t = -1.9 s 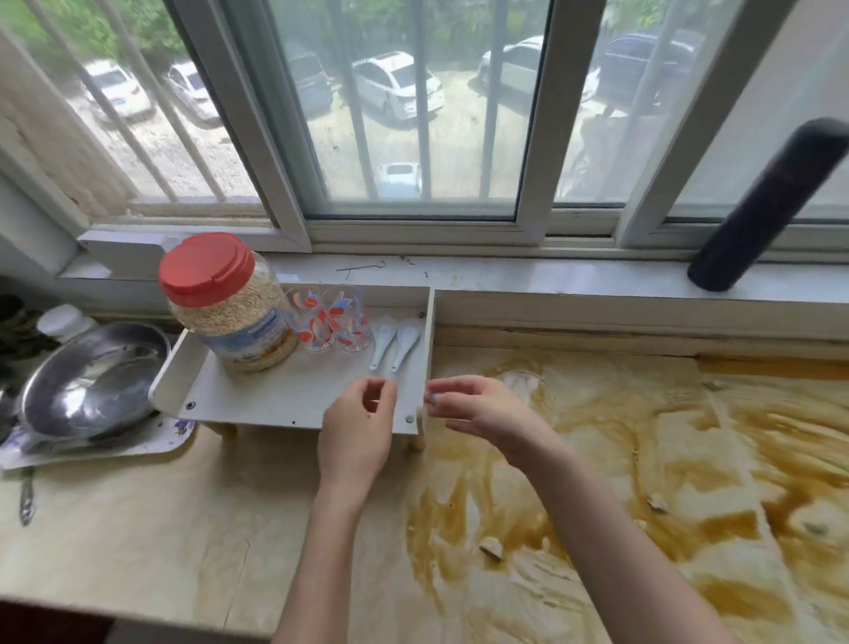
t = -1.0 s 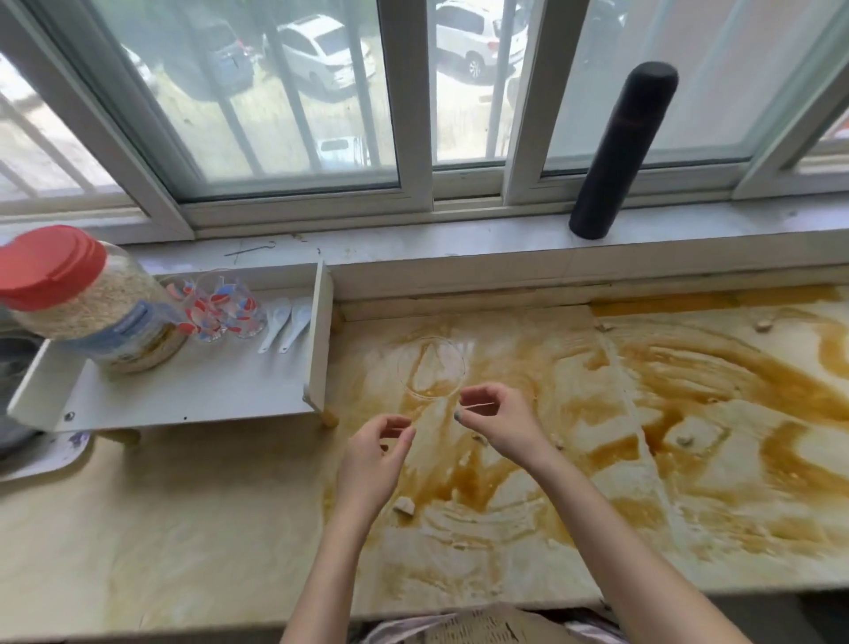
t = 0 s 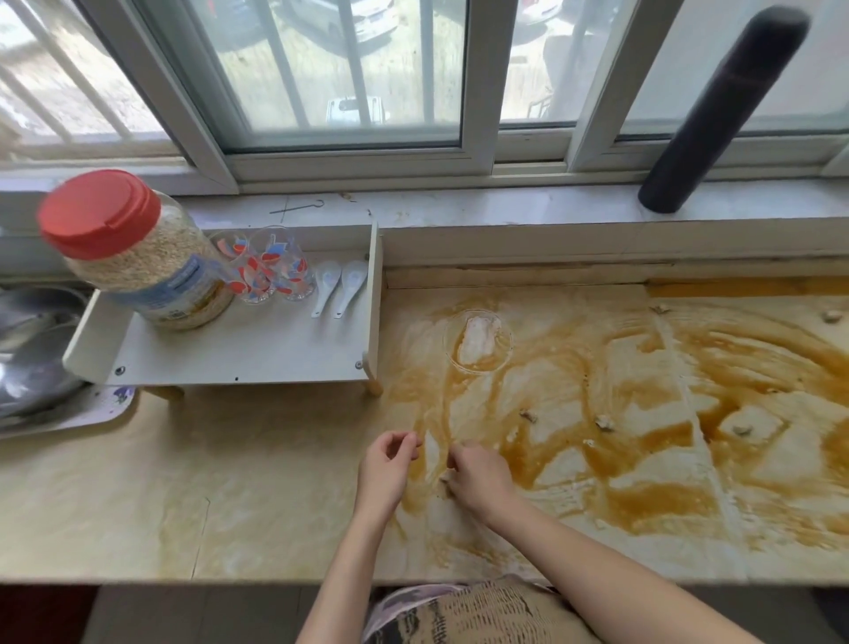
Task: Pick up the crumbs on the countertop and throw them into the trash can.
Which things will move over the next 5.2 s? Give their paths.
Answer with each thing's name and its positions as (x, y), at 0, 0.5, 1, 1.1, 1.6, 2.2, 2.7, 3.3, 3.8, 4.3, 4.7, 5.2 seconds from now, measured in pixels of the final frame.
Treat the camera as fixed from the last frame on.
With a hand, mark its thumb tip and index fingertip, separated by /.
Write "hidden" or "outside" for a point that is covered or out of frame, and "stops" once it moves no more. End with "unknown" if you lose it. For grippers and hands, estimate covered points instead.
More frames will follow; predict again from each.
large pale crumb: (447, 475) (428, 441) (464, 429) (470, 428) (472, 424) (512, 420) (544, 417) (579, 410) (663, 403) (674, 400) (656, 382) (636, 362)
left hand: (412, 436)/(417, 440) (412, 423)/(439, 426) (458, 414)/(480, 417) (467, 414)/(488, 417) (467, 411)/(489, 414) (525, 406)/(546, 405) (542, 402)/(568, 405) (591, 399)/(612, 398) (673, 395)/(696, 394) (684, 391)/(708, 391) (678, 372)/(703, 375) (636, 347)/(659, 344)
right hand: (446, 468)/(453, 462) (429, 439)/(431, 432) (536, 393)/(543, 381) (535, 399)/(540, 387) (527, 405)/(531, 402) (529, 408)/(527, 401) (602, 416)/(605, 409) (601, 405)/(599, 387) (741, 426)/(744, 412) (748, 413)/(740, 406) (682, 384)/(677, 366) (679, 302)/(683, 292)

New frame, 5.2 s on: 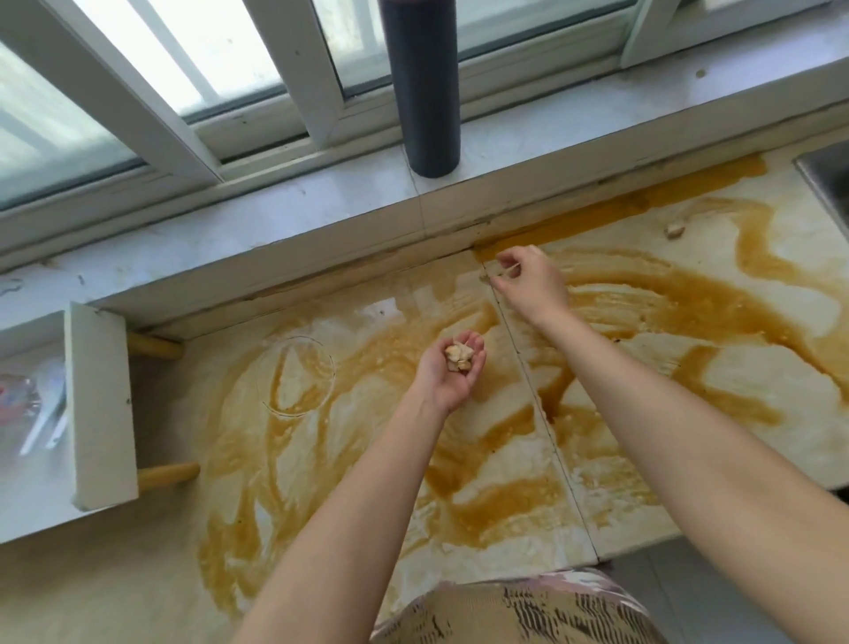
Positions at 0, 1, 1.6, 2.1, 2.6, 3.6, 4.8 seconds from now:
large pale crumb: (459, 356) hidden (568, 299) (558, 302) (555, 297) (653, 413) outside
small pale crumb: (492, 277) (470, 310) hidden hidden hidden hidden hidden
small pale crumb: (674, 230) (674, 230) (674, 230) (675, 227) (564, 284) hidden hidden
left hand: (454, 342)/(473, 334) (474, 301)/(493, 298) (564, 283)/(589, 279) (556, 288)/(580, 283) (551, 275)/(580, 269) (647, 370)/(698, 366) outside
right hand: (491, 274)/(497, 258) (476, 314)/(475, 308) (670, 232)/(678, 231) (677, 221)/(681, 215) (569, 298)/(577, 263) (755, 399)/(697, 350) outside

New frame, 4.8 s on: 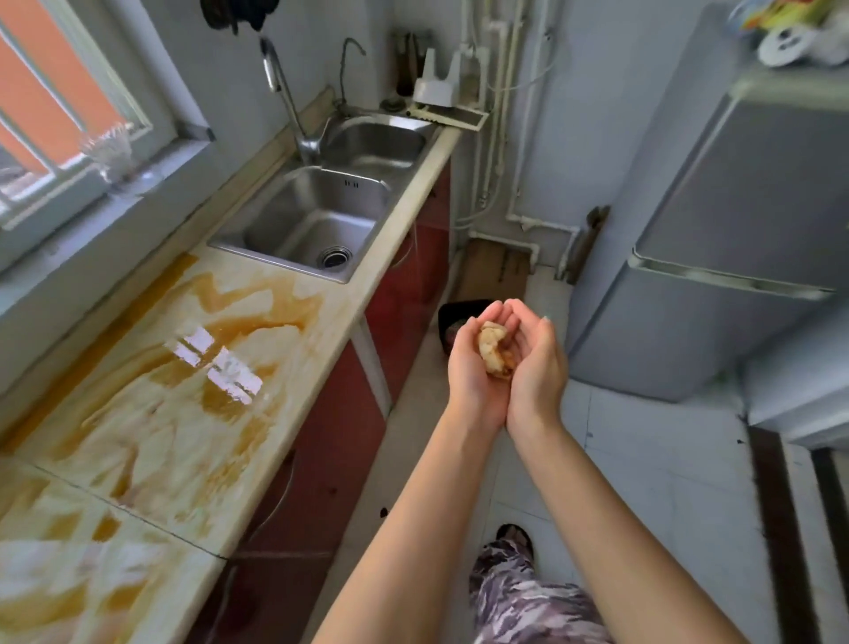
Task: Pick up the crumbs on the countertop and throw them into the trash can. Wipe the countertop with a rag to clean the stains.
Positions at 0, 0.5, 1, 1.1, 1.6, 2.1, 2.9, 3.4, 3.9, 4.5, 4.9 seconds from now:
large pale crumb: (495, 349) (627, 271) (587, 198) (572, 177) (523, 150) (500, 201) hidden hidden hidden hidden hidden
left hand: (482, 320)/(508, 307) (619, 245)/(645, 231) (584, 181)/(604, 165) (573, 160)/(588, 146) (521, 137)/(532, 125) (495, 197)/(501, 185) (462, 228)/(480, 224) (456, 208)/(465, 227) (439, 149)/(431, 144) outside (289, 63)/(253, 49)
right hand: (538, 318)/(506, 302) (658, 247)/(628, 239) (616, 175)/(586, 184) (590, 164)/(574, 161) (534, 128)/(524, 130) (518, 194)/(502, 194) (520, 221)/(514, 227) (485, 205)/(488, 217) (443, 146)/(442, 135) outside (305, 46)/(277, 19)

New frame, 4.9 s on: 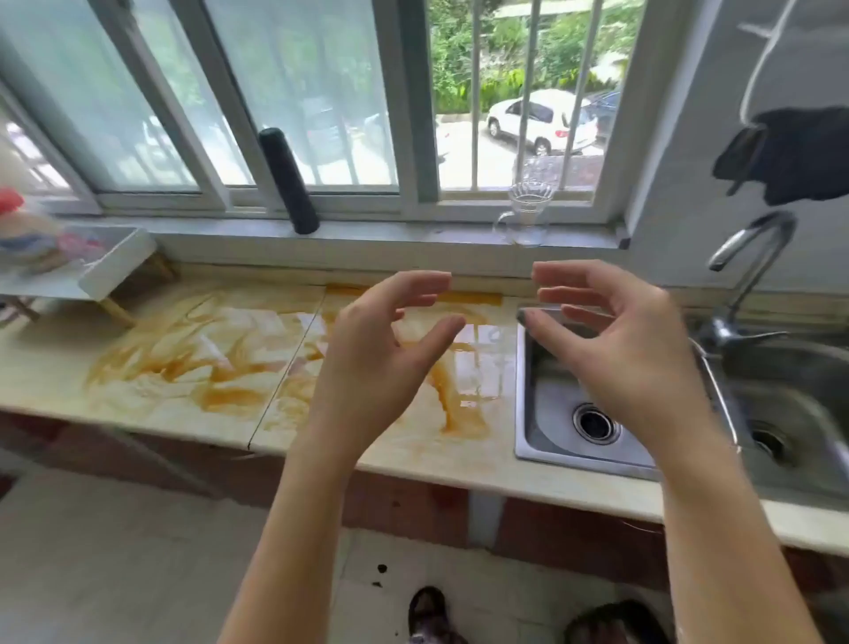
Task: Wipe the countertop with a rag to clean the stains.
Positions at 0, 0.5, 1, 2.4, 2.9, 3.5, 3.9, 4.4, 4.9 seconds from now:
dark gray rag: (789, 155) (789, 155) (789, 155) (813, 130) (802, 127) (535, 352) (479, 410) (480, 398) (467, 404)
left hand: (464, 319)/(452, 278) (264, 294)/(254, 261) (418, 229)/(417, 204) (721, 161)/(722, 151) (639, 183)/(639, 176) (433, 348)/(434, 340) (413, 478)/(418, 453) (413, 478)/(415, 442) (423, 461)/(427, 433)
right hand: (523, 316)/(531, 269) (333, 295)/(339, 255) (464, 245)/(477, 213) outside outside (554, 329)/(552, 306) (466, 439)/(469, 408) (475, 414)/(473, 396) (455, 427)/(454, 414)

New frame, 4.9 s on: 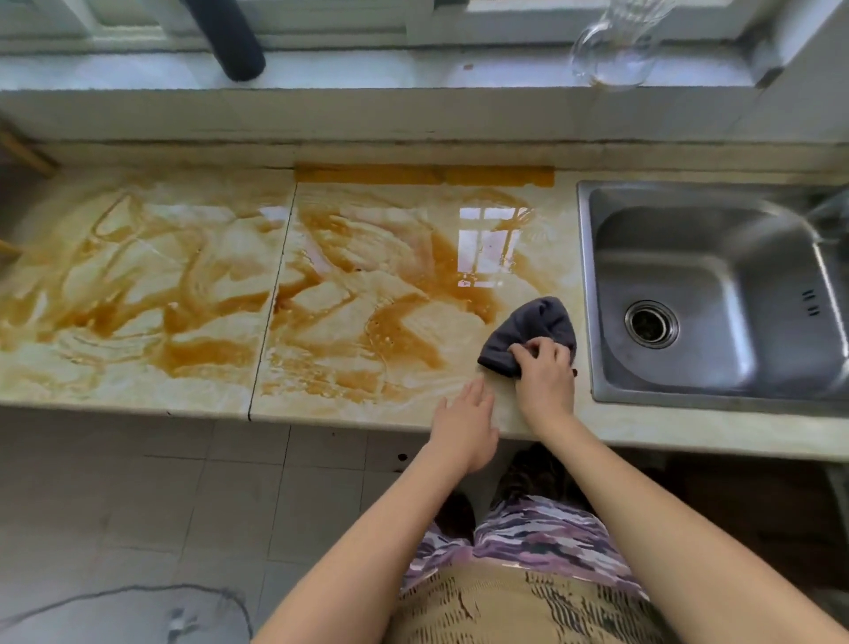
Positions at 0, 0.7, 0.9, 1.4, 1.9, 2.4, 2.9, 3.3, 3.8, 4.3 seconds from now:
dark gray rag: (528, 333) (532, 269) (532, 221) (516, 169) (493, 236) (475, 318) (442, 380) (341, 389) (370, 374) (324, 361)
left hand: (493, 423)/(488, 382) (518, 343)/(510, 322) (530, 331)/(519, 316) (526, 314)/(514, 293) (500, 377)/(489, 341) (466, 412)/(451, 381) (406, 432)/(385, 400) (347, 441)/(317, 407) (346, 431)/(319, 407) (314, 410)/(302, 419)
right hand: (523, 372)/(518, 353) (528, 310)/(518, 291) (522, 264)/(515, 246) (506, 198)/(501, 185) (486, 271)/(477, 261) (475, 352)/(470, 335) (461, 403)/(448, 390) (359, 409)/(347, 398) (393, 390)/(383, 383) (336, 383)/(328, 380)

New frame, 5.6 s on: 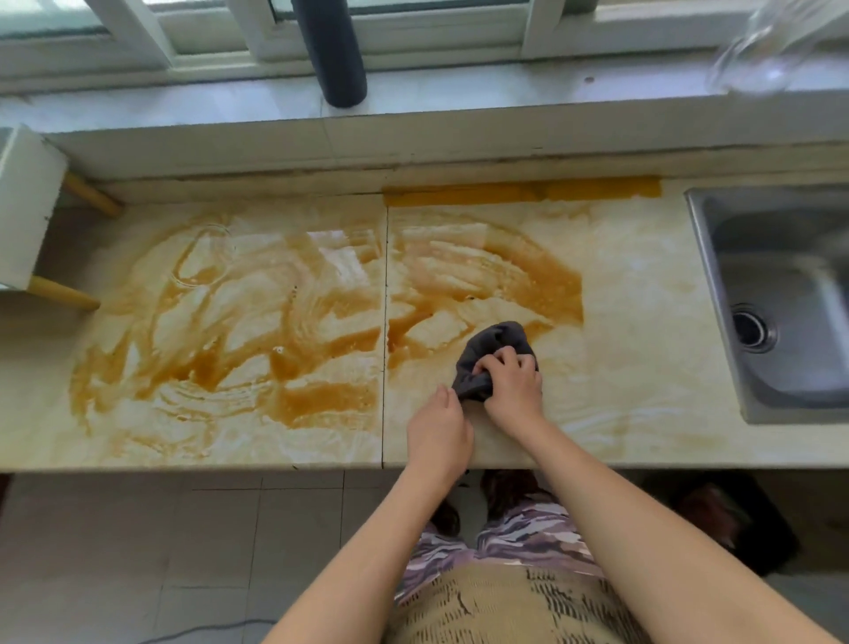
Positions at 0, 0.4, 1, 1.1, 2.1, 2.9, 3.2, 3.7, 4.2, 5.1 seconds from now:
dark gray rag: (492, 356) (569, 324) (566, 323) (575, 307) (541, 250) (546, 215) (537, 270) (490, 319) (518, 309) (415, 307)
left hand: (463, 415)/(449, 386) (480, 409)/(462, 381) (512, 404)/(490, 361) (522, 398)/(501, 356) (548, 357)/(518, 323) (540, 369)/(517, 330) (542, 379)/(520, 334) (476, 442)/(458, 377) (474, 441)/(455, 377) (409, 371)/(397, 332)
right hand: (491, 387)/(479, 370) (558, 344)/(553, 329) (564, 353)/(556, 332) (569, 336)/(564, 314) (541, 280)/(531, 259) (552, 238)/(538, 227) (540, 297)/(526, 286) (494, 344)/(478, 334) (515, 326)/(502, 320) (410, 324)/(404, 315)

